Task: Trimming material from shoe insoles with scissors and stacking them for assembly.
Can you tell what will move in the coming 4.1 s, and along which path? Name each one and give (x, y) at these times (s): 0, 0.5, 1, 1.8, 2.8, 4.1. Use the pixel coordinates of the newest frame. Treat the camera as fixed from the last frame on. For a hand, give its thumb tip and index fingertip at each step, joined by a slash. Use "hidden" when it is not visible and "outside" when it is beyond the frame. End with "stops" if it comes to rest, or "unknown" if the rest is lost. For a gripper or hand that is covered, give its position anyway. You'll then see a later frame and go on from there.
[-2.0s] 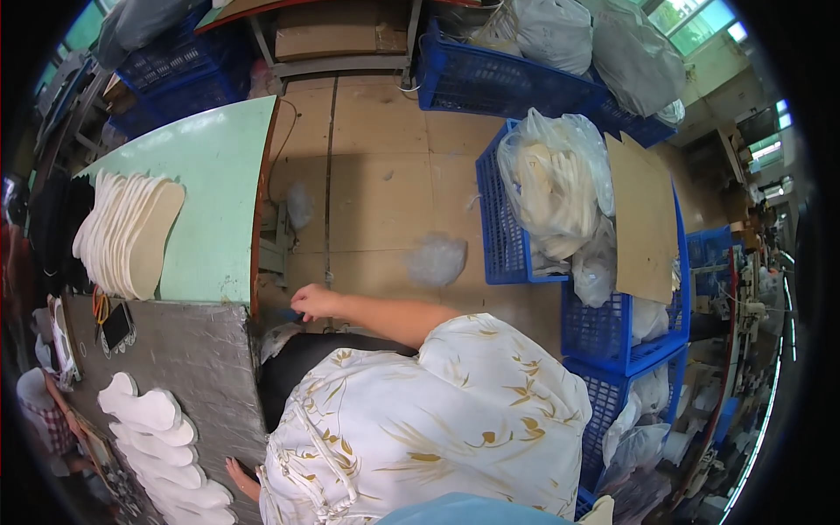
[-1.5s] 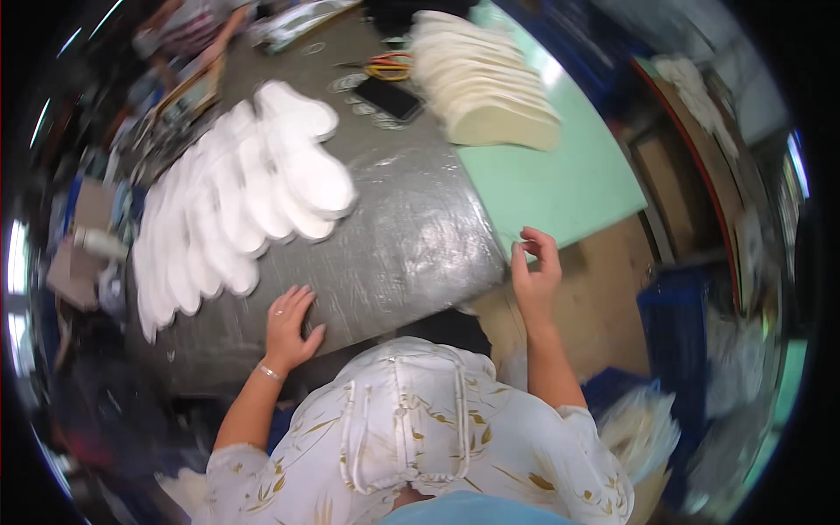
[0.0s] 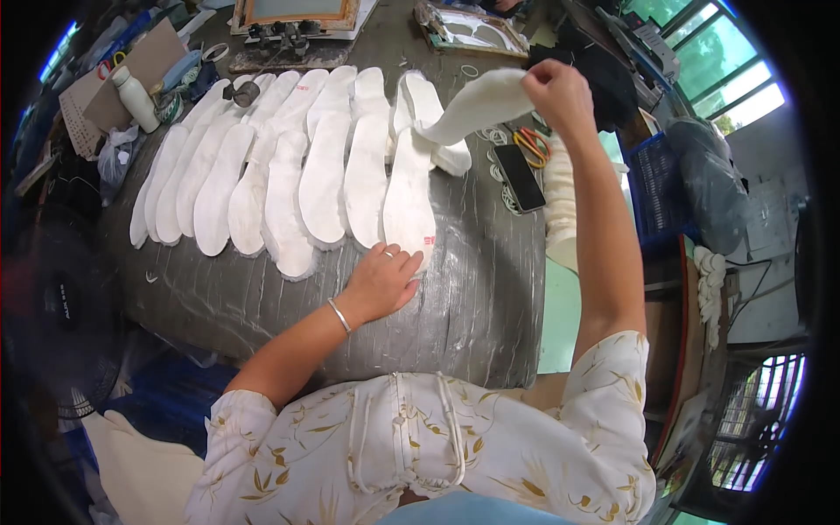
white fleece insole: (475, 105) (486, 89) (432, 349) (423, 335) stops
beige felt insole: hidden hidden hidden hidden (149, 477) (257, 497)
left hand: (414, 284)/(419, 258) (423, 289)/(430, 259) (322, 329)/(321, 312) (342, 339)/(344, 298) (202, 480)/(197, 484) unknown
right hand: (528, 78)/(532, 77) (560, 64)/(560, 53) (511, 344)/(509, 333) (530, 324)/(529, 307) (362, 357)/(346, 345) (474, 295)/(463, 249)

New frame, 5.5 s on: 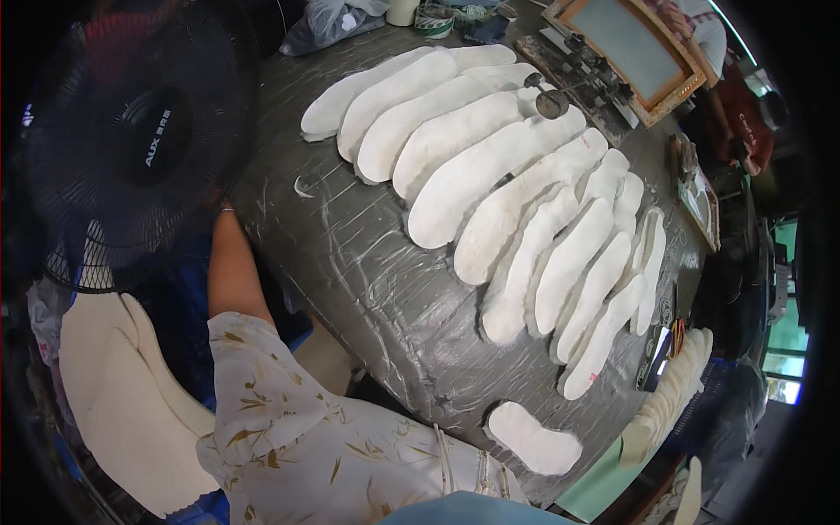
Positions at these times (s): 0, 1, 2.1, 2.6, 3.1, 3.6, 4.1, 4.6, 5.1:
beige felt insole: (690, 492) (634, 524) (648, 507) (640, 493) outside outside (573, 471) (547, 451) (535, 463)
small white trimming scrap: (302, 189) (302, 189) (309, 184) (321, 190) outside hidden hidden hidden hidden
left hand: (231, 158)/(220, 159) (196, 174)/(198, 173) (306, 187)/(307, 167) (323, 183)/(324, 172) (529, 521)/outside (539, 469)/(557, 459) (508, 409)/(519, 391) (501, 410)/(507, 381) (486, 419)/(491, 390)
right hand: outside outside (645, 515)/(649, 508) outside outside outside (619, 501)/(619, 490) (580, 481)/(578, 474) (576, 497)/(588, 483)

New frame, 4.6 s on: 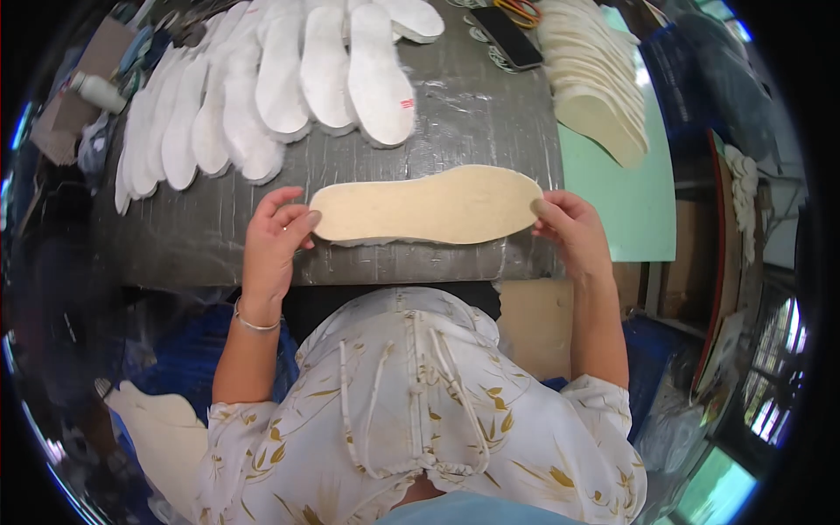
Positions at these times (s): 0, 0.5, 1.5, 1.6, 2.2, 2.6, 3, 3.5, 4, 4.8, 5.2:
beige felt insole: (427, 207) (431, 230) (424, 226) (423, 226) (427, 225) (423, 223) (423, 223) (425, 225) (425, 227) (434, 203) (434, 203)
left hand: (310, 217)/(300, 194) (325, 238)/(305, 213) (325, 245)/(308, 221) (324, 246)/(308, 221) (327, 245)/(312, 222) (322, 244)/(308, 225) (320, 245)/(306, 226) (316, 249)/(305, 230) (309, 251)/(298, 234) (311, 223)/(306, 193) (433, 246)/(448, 192)
right hand: (538, 204)/(534, 200) (554, 226)/(558, 199) (552, 222)/(562, 199) (551, 222)/(563, 198) (551, 224)/(561, 200) (537, 216)/(544, 198) (533, 215)/(538, 199) (527, 217)/(532, 201) (522, 218)/(526, 203) (530, 207)/(523, 196) (528, 197)/(520, 182)

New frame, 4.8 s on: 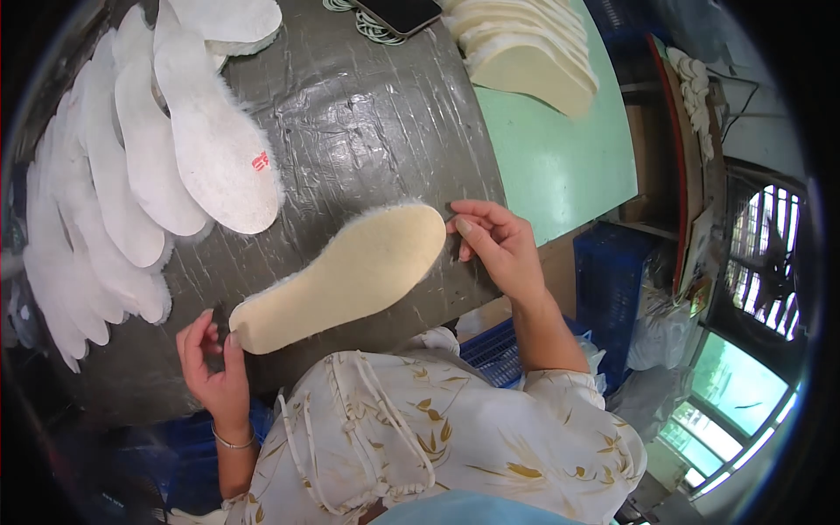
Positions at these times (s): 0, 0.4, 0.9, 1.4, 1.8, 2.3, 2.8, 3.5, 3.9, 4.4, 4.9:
white fleece insole: (344, 230) (344, 230) (344, 230) (333, 247) (336, 252) (312, 269) (335, 377) (335, 377) (331, 343) (343, 308) (402, 375)
beige felt insole: (341, 280) (341, 280) (341, 280) (324, 279) (321, 267) hidden hidden hidden (333, 274) (341, 285) (302, 347)
left hand: (230, 338)/(208, 315) (362, 315)/(355, 260) (279, 357)/(209, 306) (268, 332)/(222, 289) (239, 313)/(225, 283) (205, 307)/(210, 289) (306, 310)/(296, 272) (306, 295)/(283, 255) (280, 286)/(253, 249) (274, 305)/(268, 288) (250, 304)/(255, 256)
right hand: (464, 226)/(453, 208) (459, 215)/(444, 195) (455, 210)/(443, 192) (451, 234)/(427, 196) (440, 213)/(422, 182) (444, 204)/(430, 192) (263, 334)/(237, 281) (383, 292)/(356, 241) (407, 247)/(391, 207) (422, 257)/(408, 201) (409, 348)/(401, 177)

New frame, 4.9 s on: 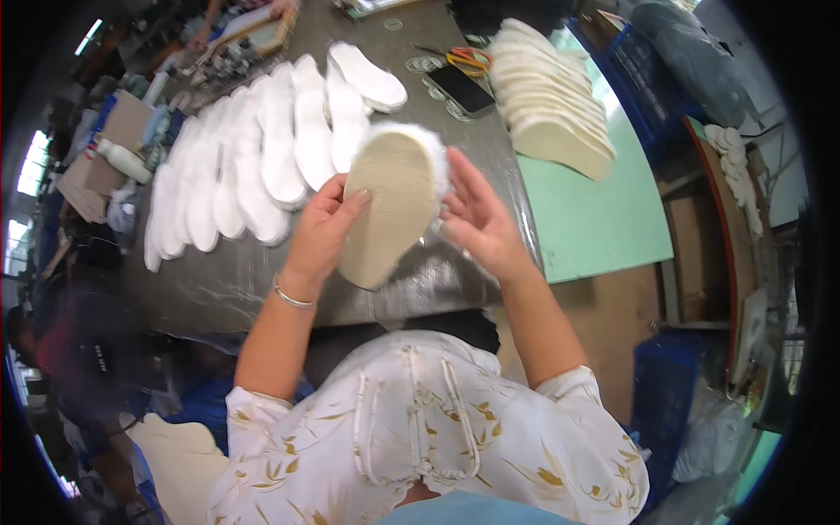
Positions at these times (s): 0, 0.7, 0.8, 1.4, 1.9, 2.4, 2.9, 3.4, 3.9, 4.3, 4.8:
white fleece insole: (433, 164) (341, 189) (337, 194) (331, 212) (373, 212) (438, 149) (542, 126) (533, 122) stops
beige felt insole: (387, 210) (332, 200) (328, 204) (325, 220) (372, 191) (437, 199) (555, 155) stops
white fleece insole with red stamp: (346, 115) (346, 115) (346, 115) (346, 115) (346, 115) (346, 115) (346, 115) (341, 139) (336, 138) (338, 44) (336, 55)
left hand: (366, 195)/(377, 180) (286, 186)/(299, 165) (285, 187)/(298, 166) (287, 194)/(302, 180) (327, 186)/(326, 176) (430, 219)/(427, 197) (387, 257)/(385, 243) (346, 237)/(341, 222) (346, 204)/(344, 196) (348, 199)/(345, 199) (347, 191)/(329, 163)
right hand: (445, 230)/(455, 153) (395, 274)/(395, 242) (393, 278)/(393, 248) (400, 279)/(400, 244) (474, 206)/(457, 197) (475, 204)/(472, 173) (580, 138)/(578, 122) (384, 207)/(388, 205) (378, 138)/(385, 136) outside (353, 20)/(364, 19)

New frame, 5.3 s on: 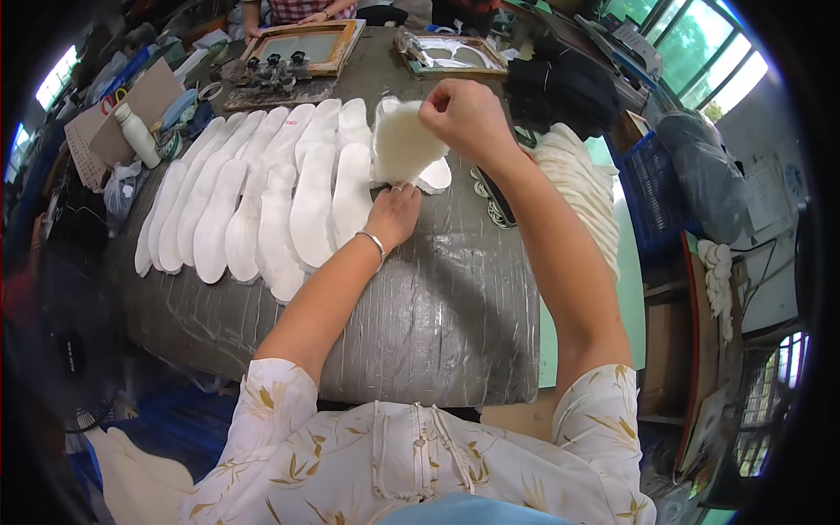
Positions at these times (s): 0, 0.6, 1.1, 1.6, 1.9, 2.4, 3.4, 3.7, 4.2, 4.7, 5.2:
white fleece insole with red stamp: (407, 139) (423, 113) (362, 301) (425, 338) (443, 323) stops
beige felt insole: hidden hidden hidden hidden hidden (150, 482) hidden hidden (441, 387) (463, 352) (433, 337)
left hand: (407, 207)/(411, 199) (418, 249)/(428, 221) (397, 383)/(405, 369) (401, 415)/(407, 409) (365, 402)/(368, 396) (226, 456)/(198, 451) unknown
right hand: (428, 109)/(438, 109) (478, 89)/(481, 89) (419, 323)/(416, 316) (523, 351)/(512, 341) (530, 341)/(538, 341) (465, 356)/(451, 335) (380, 374)/(360, 355) (354, 383)/(332, 344) (523, 322)/(513, 307) (558, 351)/(559, 334) (553, 352)/(554, 355)

